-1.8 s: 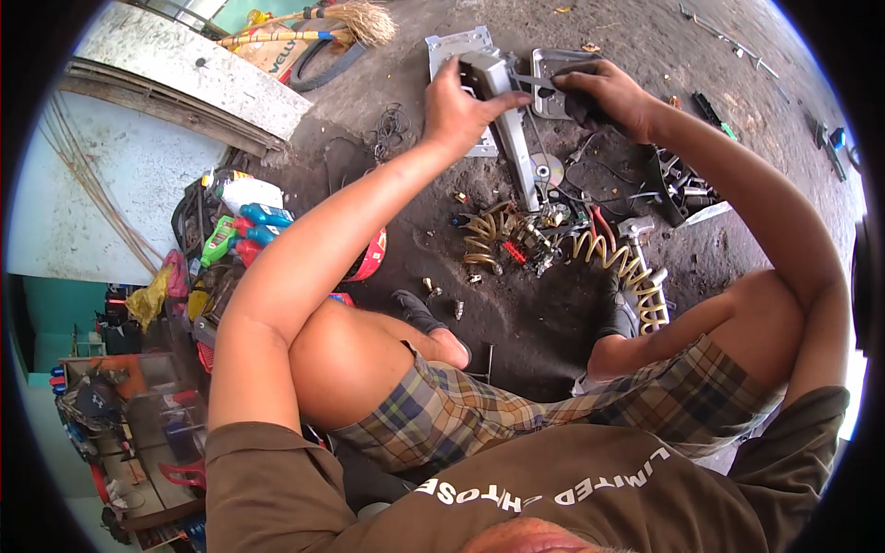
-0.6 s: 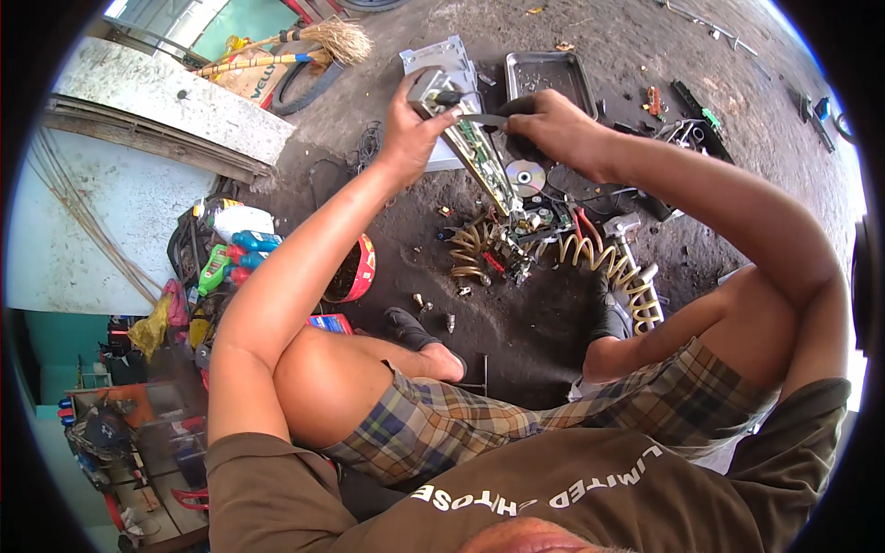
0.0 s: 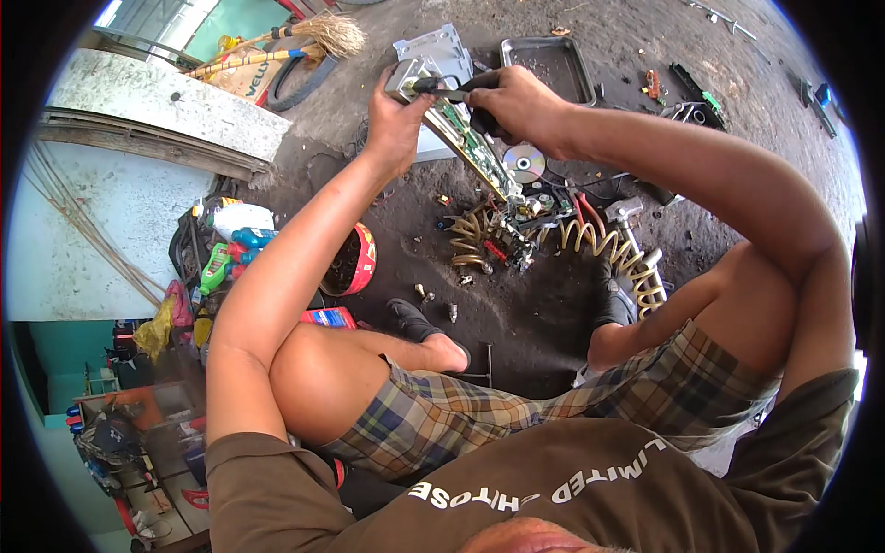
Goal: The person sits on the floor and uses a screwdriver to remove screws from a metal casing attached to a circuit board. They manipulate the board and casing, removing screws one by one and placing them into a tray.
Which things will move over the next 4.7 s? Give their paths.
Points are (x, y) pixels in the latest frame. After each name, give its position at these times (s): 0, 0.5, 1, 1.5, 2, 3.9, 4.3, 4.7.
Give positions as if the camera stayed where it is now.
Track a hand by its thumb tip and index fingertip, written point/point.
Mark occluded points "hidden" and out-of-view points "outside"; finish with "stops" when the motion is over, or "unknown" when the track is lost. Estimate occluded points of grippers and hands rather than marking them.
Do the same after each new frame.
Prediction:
flat metal screwdriver tool: (458, 95) (446, 82) (447, 83) (451, 80) (436, 75) (449, 75) (439, 82) (441, 72)
right hand: (467, 99)/(463, 113) (456, 84)/(455, 99) (456, 79)/(460, 92) (454, 73)/(457, 83) (443, 73)/(453, 85) (452, 76)/(458, 66) (454, 87)/(456, 80) (465, 82)/(454, 66)

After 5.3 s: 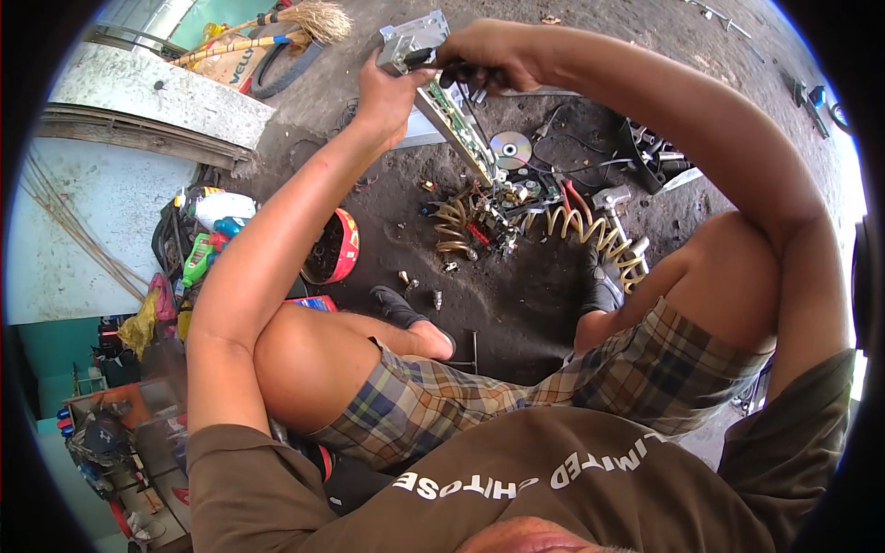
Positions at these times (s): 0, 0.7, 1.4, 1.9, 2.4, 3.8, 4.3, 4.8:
right hand: (432, 62)/(448, 75) (442, 72)/(454, 69) (453, 74)/(460, 76) (461, 61)/(459, 50) (455, 59)/(454, 40) (456, 62)/(466, 59) (448, 66)/(462, 68) (445, 68)/(467, 71)

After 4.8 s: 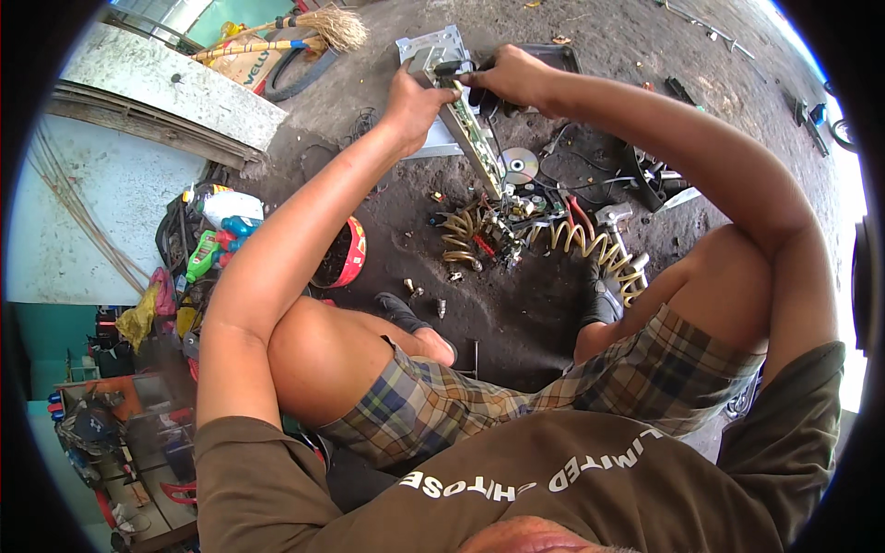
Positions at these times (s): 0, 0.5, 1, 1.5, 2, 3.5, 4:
metal casing with circuit board: (466, 130) (465, 129) (469, 130) (464, 130) (466, 131) (432, 100) (429, 102)
flat metal screwdriver tool: (455, 77) (453, 74) (466, 77) (463, 71) (466, 73) (461, 91) (463, 101)
left hand: (456, 90)/(452, 67) (456, 91)/(453, 71) (460, 93)/(455, 64) (458, 93)/(453, 68) (459, 93)/(444, 59) (440, 120)/(430, 80) (440, 122)/(443, 87)
right hand: (464, 83)/(483, 86) (458, 81)/(490, 93) (484, 80)/(490, 78) (486, 91)/(490, 88) (477, 79)/(480, 72) (438, 98)/(443, 96) (442, 102)/(450, 95)

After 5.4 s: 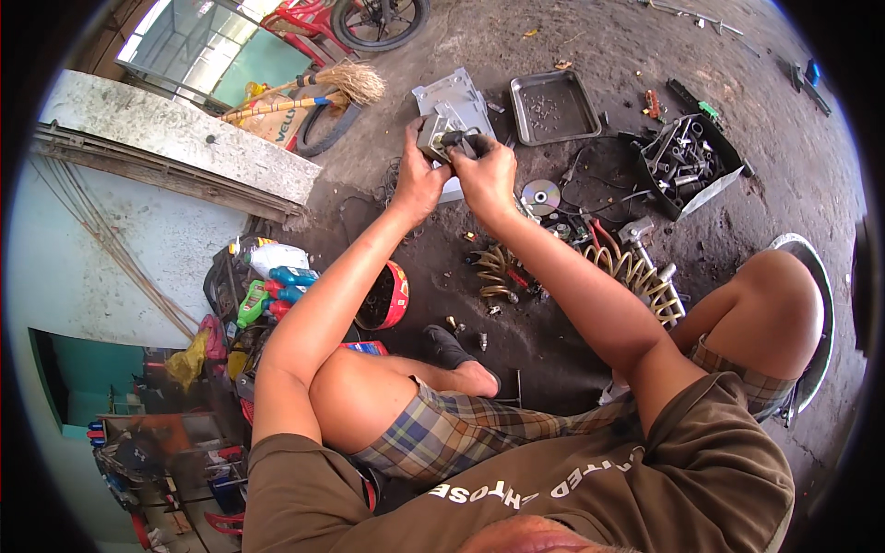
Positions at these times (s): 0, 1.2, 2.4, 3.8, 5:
metal casing with circuit board: (442, 148) (469, 179) stops
flat metal screwdriver tool: (469, 147) (558, 93) (451, 144) (456, 144) (459, 132)
left hand: (455, 163)/(434, 119) (433, 145)/(409, 121) (435, 144)/(418, 124) (442, 144)/(424, 128) (450, 145)/(425, 127)
right hand: (452, 150)/(465, 144) (541, 70)/(529, 76) (463, 149)/(478, 155) (470, 145)/(472, 159) (470, 128)/(475, 113)

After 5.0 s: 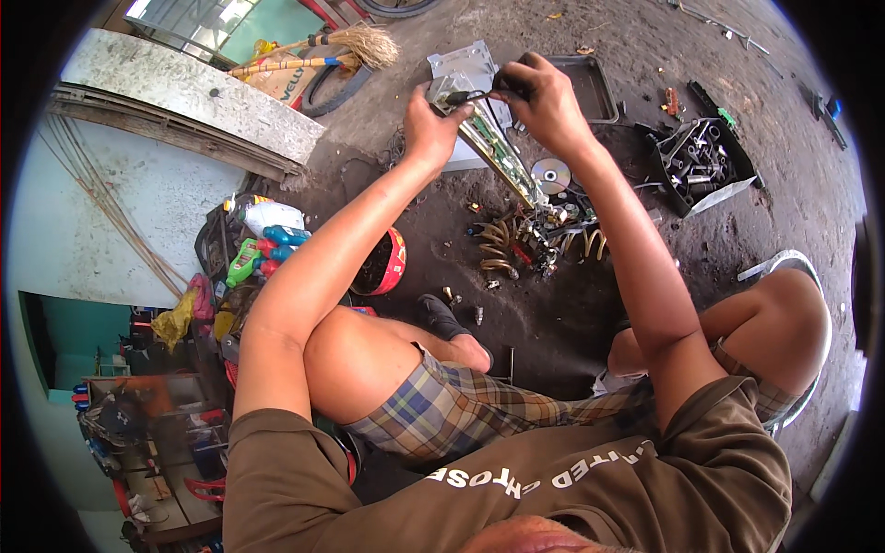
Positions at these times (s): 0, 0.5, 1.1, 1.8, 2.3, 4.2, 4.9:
flat metal screwdriver tool: (484, 95) (474, 102) (484, 102) (483, 101) (481, 101) (475, 104) (522, 97)
right hand: (496, 93)/(502, 78) (484, 90)/(495, 90) (508, 107)/(498, 93) (499, 101)/(507, 91) (500, 102)/(493, 86) (508, 114)/(491, 99) (482, 104)/(482, 106)

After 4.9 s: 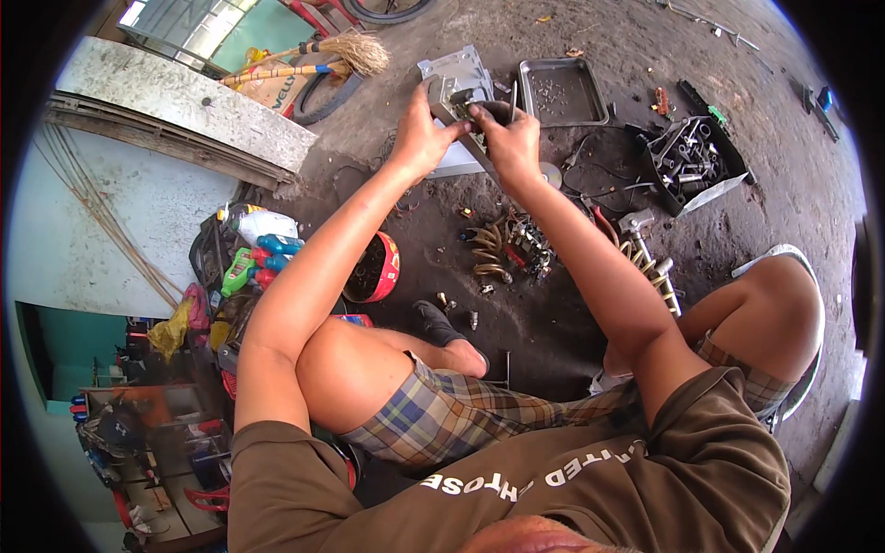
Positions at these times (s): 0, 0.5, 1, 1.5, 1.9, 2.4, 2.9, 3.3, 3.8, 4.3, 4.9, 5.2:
metal casing with circuit board: (473, 144) (479, 146) (479, 143) (481, 143) (483, 145) (506, 137) (476, 151) (484, 148) (489, 147) stops
flat metal screwdriver tool: (513, 101) (513, 96) (518, 97) (519, 97) (567, 124) (613, 64) (519, 53) (496, 105) (487, 109) (483, 112) (478, 107) (476, 106)
right hand: (473, 108)/(474, 110) (467, 109)/(469, 107) (473, 112)/(476, 105) (481, 112)/(483, 109) (549, 126)/(543, 132) (575, 77)/(577, 90) (536, 62)/(538, 74) (518, 109)/(519, 104) (501, 114)/(508, 110) (500, 114)/(506, 131) (515, 120)/(515, 107) (495, 104)/(519, 97)

